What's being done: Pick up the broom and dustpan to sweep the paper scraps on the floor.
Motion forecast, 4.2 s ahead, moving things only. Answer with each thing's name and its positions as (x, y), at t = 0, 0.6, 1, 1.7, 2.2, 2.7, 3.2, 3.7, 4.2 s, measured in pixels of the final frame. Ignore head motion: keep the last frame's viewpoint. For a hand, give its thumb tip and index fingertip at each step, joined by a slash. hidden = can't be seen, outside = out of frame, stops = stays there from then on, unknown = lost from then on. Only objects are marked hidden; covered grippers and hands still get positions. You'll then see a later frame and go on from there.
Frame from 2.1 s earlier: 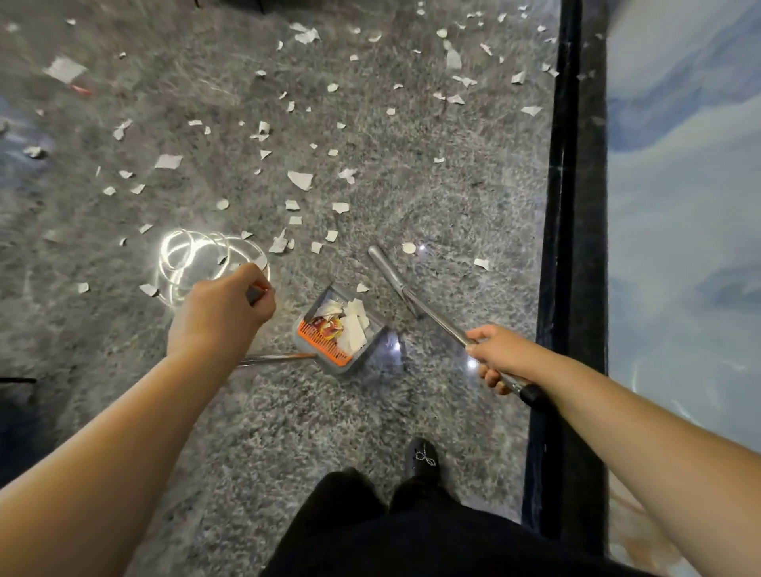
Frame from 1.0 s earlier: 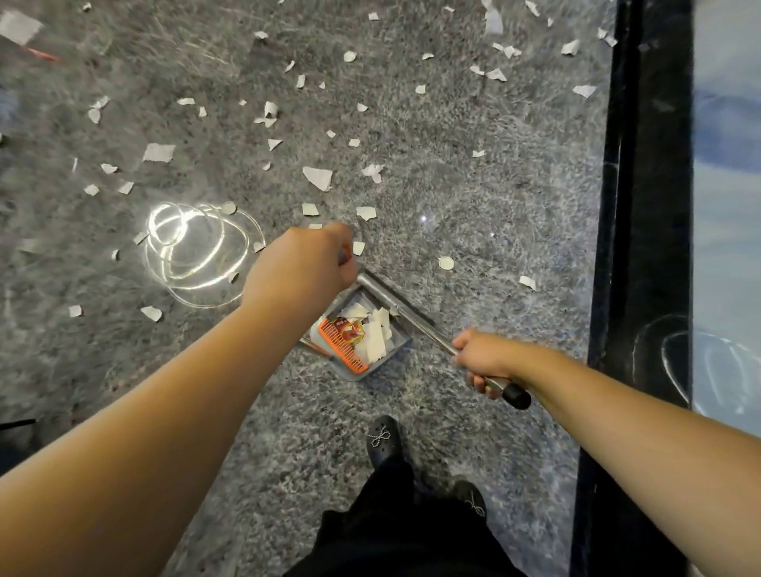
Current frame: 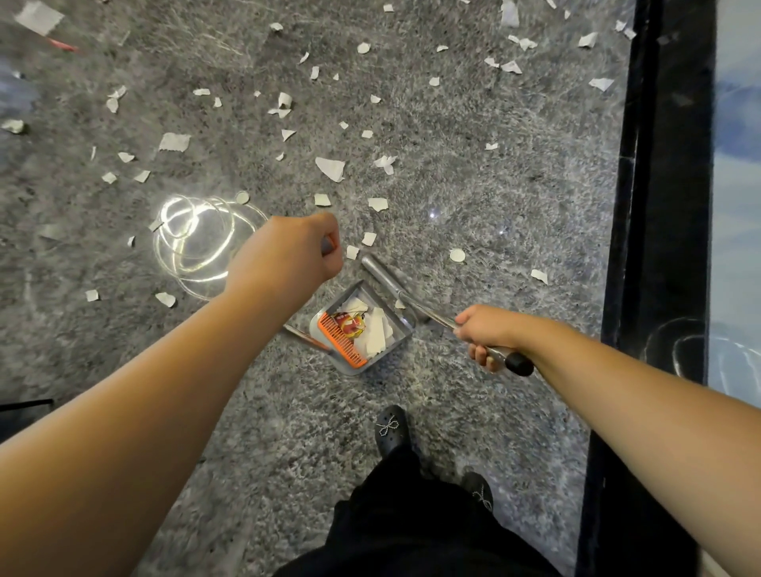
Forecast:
gray broom with metal handle: (422, 308) (434, 311) (419, 308) (415, 301) (398, 281) (405, 255) (392, 199) (376, 255) (384, 274)
gray and orange long-handled dustpan: (360, 327) (362, 338) (352, 337) (348, 331) (342, 326) (329, 302) (320, 253) (312, 254) (317, 288)
left hand: (334, 247)/(326, 251) (330, 255)/(325, 258) (312, 262)/(303, 263) (316, 257)/(310, 261) (313, 252)/(304, 256) (265, 238)/(258, 241) (257, 207)/(251, 207) (252, 196)/(247, 197) (254, 234)/(247, 237)
right hand: (461, 334)/(452, 330) (484, 345)/(476, 330) (451, 334)/(448, 321) (453, 330)/(446, 318) (440, 311)/(435, 298) (448, 279)/(444, 270) (432, 213)/(424, 212) (427, 257)/(415, 263) (431, 290)/(421, 283)

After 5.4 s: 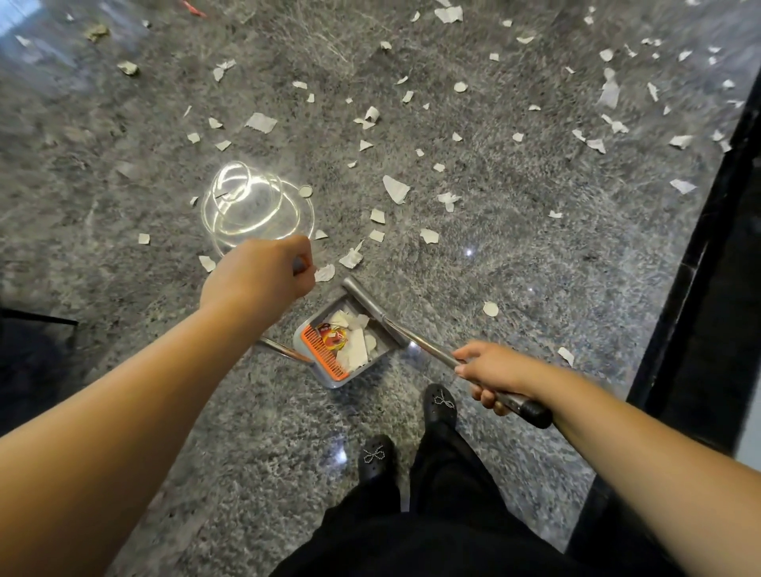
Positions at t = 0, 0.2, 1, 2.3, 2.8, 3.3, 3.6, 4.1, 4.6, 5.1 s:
gray broom with metal handle: (414, 339) (420, 325) (414, 331) (634, 321) (603, 313) (617, 319) (658, 331) (719, 366) (672, 350) (645, 342)
gray and orange long-handled dustpan: (342, 341) (341, 345) (350, 347) (590, 303) (599, 283) (597, 280) (631, 287) (673, 289) (679, 290) (660, 287)
oblong white paper scrap: (566, 355) (566, 355) (566, 355) (566, 355) (566, 355) (566, 355) (566, 355) (566, 355) (536, 339) hidden
left hand: (306, 268)/(301, 271) (308, 267)/(303, 269) (312, 271)/(305, 272) (603, 217)/(600, 217) (589, 211)/(594, 205) (588, 209)/(586, 206) (632, 224)/(630, 220) (701, 227)/(702, 222) (704, 228)/(707, 223) (669, 219)/(672, 214)
right hand: (459, 367)/(449, 353) (459, 357)/(452, 342) (465, 367)/(458, 353) (662, 372)/(651, 357) (641, 354)/(623, 345) (661, 370)/(646, 357) (684, 385)/(675, 373) (733, 415)/(727, 409) (690, 402)/(679, 397) (674, 391)/(658, 380)

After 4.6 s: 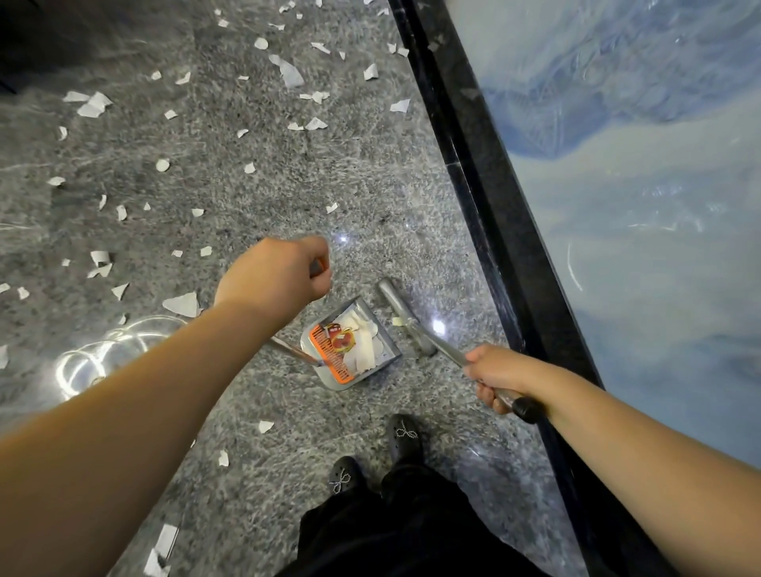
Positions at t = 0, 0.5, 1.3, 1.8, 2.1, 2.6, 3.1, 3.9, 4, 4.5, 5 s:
gray broom with metal handle: (428, 334) (395, 363) (198, 467) (139, 510) (124, 559) outside outside outside outside outside outside
gray and orange long-handled dustpan: (350, 344) (327, 363) outside outside outside outside outside outside outside outside outside
folded white paper scrap: (162, 551) (162, 551) (162, 551) (162, 551) (162, 551) (162, 551) (162, 551) (162, 551) (162, 551) outside outside
left hand: (324, 272)/(317, 273) (284, 299)/(275, 300) outside outside outside outside outside outside outside outside outside
right hand: (466, 372)/(460, 370) (438, 394)/(429, 383) (268, 443)/(254, 454) (190, 493)/(185, 489) (171, 541)/(167, 554) outside outside outside outside outside outside

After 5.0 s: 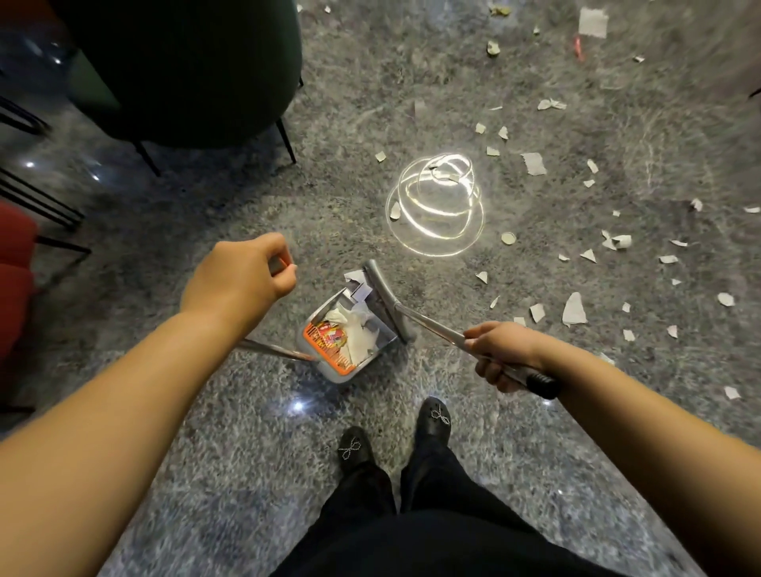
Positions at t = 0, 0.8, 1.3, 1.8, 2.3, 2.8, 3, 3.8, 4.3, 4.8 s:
gray broom with metal handle: (421, 320) (394, 235) (365, 262) (347, 316) (380, 281) (460, 147) (474, 96) outside outside outside
gray and orange long-handled dustpan: (345, 333) (304, 273) (294, 271) (281, 308) (312, 270) (424, 101) (441, 42) outside outside outside
folded white paper scrap: (358, 282) (343, 233) (332, 241) hidden hidden hidden hidden hidden hidden hidden
left hand: (294, 267)/(281, 269) (248, 231)/(237, 232) (251, 232)/(240, 233) (252, 255)/(241, 256) (265, 217)/(255, 220) (379, 44)/(370, 47) outside outside outside outside
right hand: (467, 346)/(458, 344) (428, 250)/(422, 255) (405, 281)/(401, 278) (385, 342)/(376, 336) (418, 320)/(412, 310) (497, 181)/(485, 179) (510, 125)/(496, 127) outside outside outside

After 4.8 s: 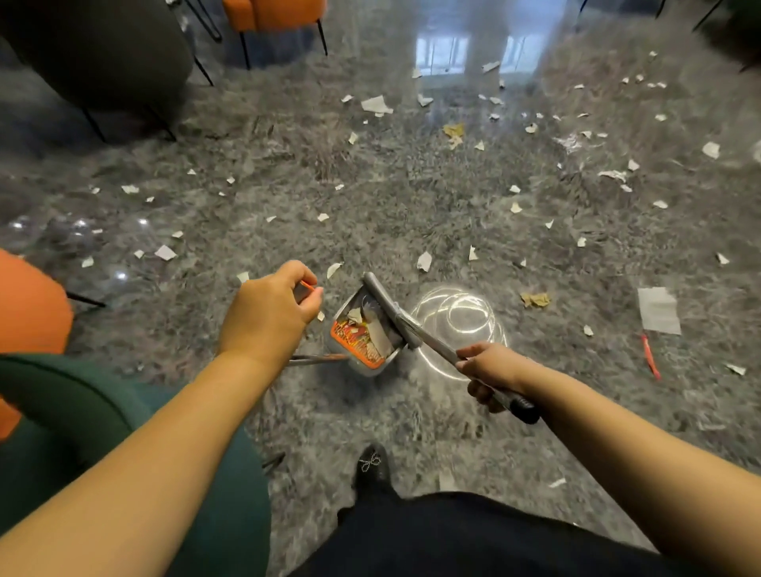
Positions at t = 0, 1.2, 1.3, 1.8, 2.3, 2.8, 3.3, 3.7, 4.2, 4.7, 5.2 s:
gray broom with metal handle: (419, 331) (388, 48) (387, 38) outside outside outside outside outside outside outside outside
gray and orange long-handled dustpan: (367, 332) (358, 16) (356, 2) outside outside outside outside outside outside outside outside
left hand: (316, 290)/(310, 287) outside outside outside outside outside outside outside outside outside outside
right hand: (458, 364)/(452, 352) (410, 62)/(406, 59) (406, 51)/(401, 50) outside/(412, 3) outside outside outside outside outside outside outside

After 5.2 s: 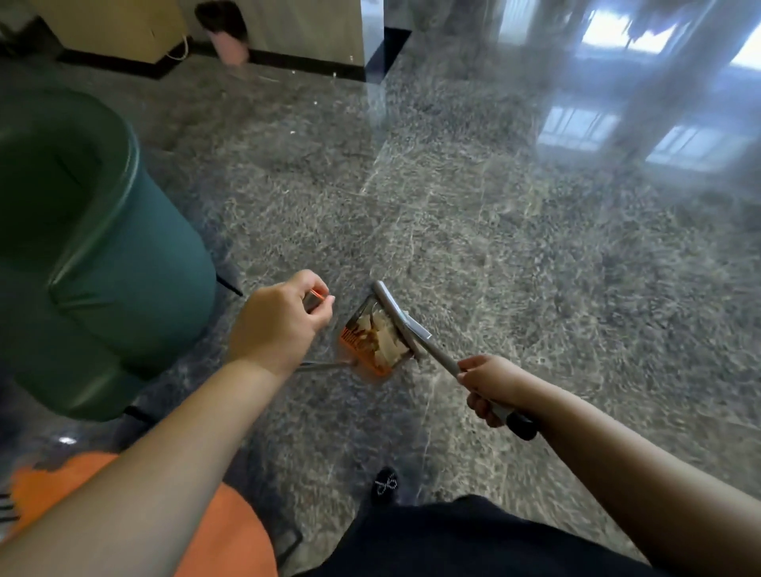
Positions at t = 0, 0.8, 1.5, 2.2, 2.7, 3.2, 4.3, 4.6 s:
gray broom with metal handle: (421, 338) (373, 114) (321, 25) outside outside outside outside outside
gray and orange long-handled dustpan: (376, 339) (339, 82) outside outside outside outside outside outside
left hand: (330, 297)/(321, 296) (305, 63)/(301, 61) outside outside outside outside outside outside
right hand: (462, 377)/(450, 376) (400, 128)/(396, 134) (340, 33)/(337, 39) outside outside outside outside outside

